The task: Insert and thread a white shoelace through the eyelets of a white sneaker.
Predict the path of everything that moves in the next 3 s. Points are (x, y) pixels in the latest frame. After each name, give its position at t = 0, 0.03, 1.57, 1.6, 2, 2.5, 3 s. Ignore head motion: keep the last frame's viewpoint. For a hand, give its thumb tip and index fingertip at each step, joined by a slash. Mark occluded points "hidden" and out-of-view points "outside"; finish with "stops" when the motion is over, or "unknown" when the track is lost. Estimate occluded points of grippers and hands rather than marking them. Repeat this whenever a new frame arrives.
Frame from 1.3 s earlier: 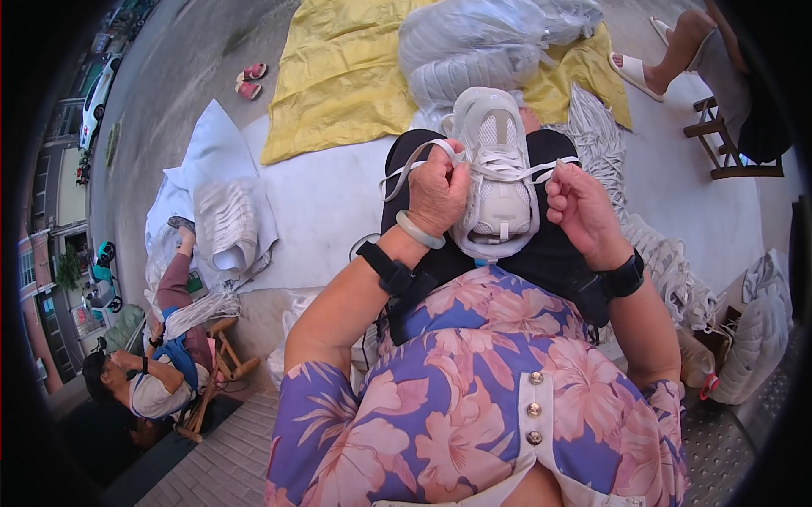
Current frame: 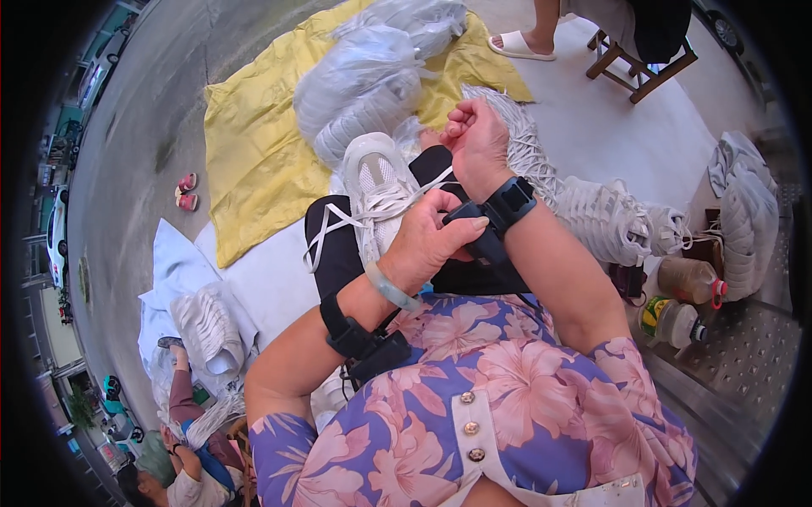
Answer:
white shoelace: (381, 207) (381, 207) (375, 215) (376, 215) (404, 208) (395, 208) (384, 213)
left hand: (479, 219)/(466, 209) (481, 220)/(469, 211) (375, 234)/(378, 215) (375, 235)/(377, 215) (380, 225)/(372, 215) (363, 219)/(364, 216) (332, 220)/(353, 223)
right hand: (467, 106)/(461, 110) (467, 102)/(460, 108) (408, 236)/(404, 231) (415, 239)/(412, 235) (578, 234)/(583, 233) (469, 227)/(458, 207) (464, 221)/(455, 213)

